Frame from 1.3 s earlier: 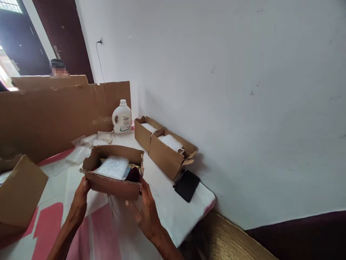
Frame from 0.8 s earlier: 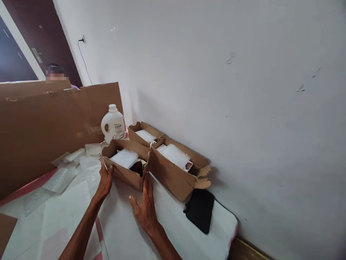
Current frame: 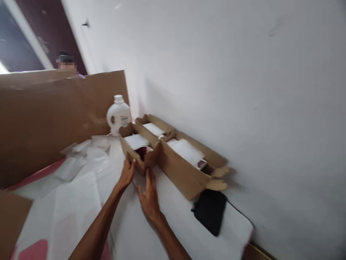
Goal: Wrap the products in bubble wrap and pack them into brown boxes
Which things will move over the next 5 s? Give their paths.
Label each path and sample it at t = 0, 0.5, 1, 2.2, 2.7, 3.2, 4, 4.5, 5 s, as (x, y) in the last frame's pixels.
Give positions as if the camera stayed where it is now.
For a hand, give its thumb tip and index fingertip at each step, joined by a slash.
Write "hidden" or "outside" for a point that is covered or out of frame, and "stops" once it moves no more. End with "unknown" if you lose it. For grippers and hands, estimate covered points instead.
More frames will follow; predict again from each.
brown box with white and purple packs: (12, 220) (12, 220) (22, 221) hidden outside stops
bubble wrap sheet: (76, 209) (76, 209) (76, 209) (79, 191) (92, 158) (86, 240) outside outside outside
left hand: (138, 158)/(131, 151) (38, 227)/(23, 212) outside unknown
right hand: (143, 185)/(150, 169) (140, 186)/(147, 173) (140, 187)/(145, 175) (77, 166)/(72, 169) (116, 154)/(118, 156) unknown

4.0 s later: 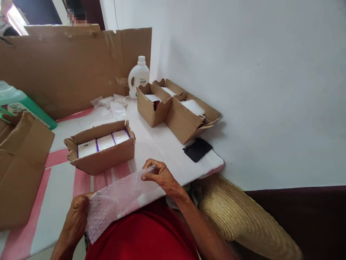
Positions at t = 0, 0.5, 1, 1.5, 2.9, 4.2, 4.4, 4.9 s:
bubble wrap sheet: (119, 202) (120, 201) (122, 191) (115, 199) (125, 195) (121, 187) stops
left hand: (97, 195)/(97, 211) (102, 195)/(99, 195) (104, 186)/(102, 188) (107, 207)/(108, 204) (111, 215)/(106, 192) (102, 203)/(99, 207) (102, 200)/(99, 208) (109, 209)/(109, 200)
right hand: (141, 177)/(145, 174) (147, 175)/(150, 178) (139, 165)/(143, 166) (115, 212)/(112, 195) (144, 186)/(142, 167) (146, 180)/(149, 186) (146, 179)/(149, 185) (144, 178)/(149, 184)

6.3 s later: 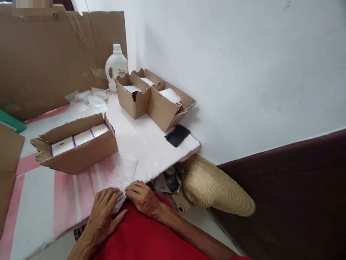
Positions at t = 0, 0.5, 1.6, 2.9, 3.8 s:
bubble wrap sheet: (122, 181) (123, 178) (124, 180) (110, 156) (77, 142)
left hand: (123, 205)/(123, 197) (118, 191)/(118, 189) (118, 191)/(124, 185) (99, 171)/(109, 159) (70, 150)/(76, 151)
right hand: (126, 196)/(124, 198) (136, 183)/(135, 187) (133, 190)/(129, 177) (120, 161)/(110, 161) (82, 142)/(83, 143)

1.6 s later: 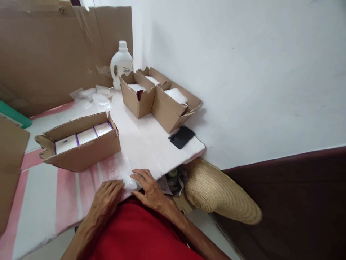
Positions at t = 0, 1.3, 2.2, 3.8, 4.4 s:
brown box with white and purple packs: (81, 142) (81, 142) (81, 142) (115, 140) (157, 125)
bubble wrap sheet: (125, 181) (114, 156) (82, 141) (105, 138) (149, 115)
left hand: (119, 191)/(125, 186) (100, 172)/(112, 159) (72, 148)/(78, 149) (100, 155)/(97, 146) (143, 131)/(132, 123)
right hand: (134, 191)/(130, 178) (122, 162)/(112, 161) (85, 141)/(85, 141) (138, 153)/(147, 134) (156, 156)/(168, 146)

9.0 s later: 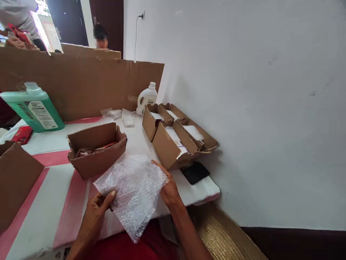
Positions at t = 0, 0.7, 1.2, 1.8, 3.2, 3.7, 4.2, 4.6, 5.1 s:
bubble wrap sheet: (132, 191) (112, 199) (115, 200) (114, 206) (117, 192) (120, 190) (118, 192) (116, 188) (127, 198)
left hand: (114, 193)/(115, 191) (97, 202)/(101, 194) (112, 196)/(106, 179) (93, 237)/(101, 215) (97, 199)/(94, 196) (109, 205)/(113, 190) (114, 206)/(119, 189) (97, 209)/(107, 202) (121, 228)/(123, 210)
right hand: (160, 170)/(155, 164) (105, 195)/(104, 177) (121, 191)/(125, 170) (135, 229)/(127, 211) (141, 195)/(139, 190) (143, 197)/(144, 182) (126, 205)/(131, 181) (128, 200)/(130, 178) (127, 216)/(125, 218)

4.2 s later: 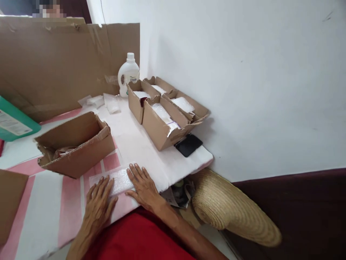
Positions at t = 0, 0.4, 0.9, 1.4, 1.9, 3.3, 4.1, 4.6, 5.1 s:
bubble wrap sheet: (115, 183) (112, 179) (124, 187) (124, 184) (121, 187) (127, 197) (122, 194) (123, 191) (121, 193)
left hand: (113, 197)/(113, 181) (96, 205)/(105, 196) (122, 216)/(120, 200) (115, 200)/(116, 196) (112, 179)/(108, 174) (118, 179)/(114, 179) (109, 172)/(109, 179) (112, 168)/(114, 170) (117, 181)/(110, 174)
right hand: (125, 193)/(126, 170) (127, 188)/(124, 167) (127, 203)/(126, 205) (136, 194)/(135, 199) (139, 201)/(133, 198) (134, 181)/(136, 166) (118, 164)/(118, 166) (113, 163)/(114, 165) (116, 160)/(115, 158)

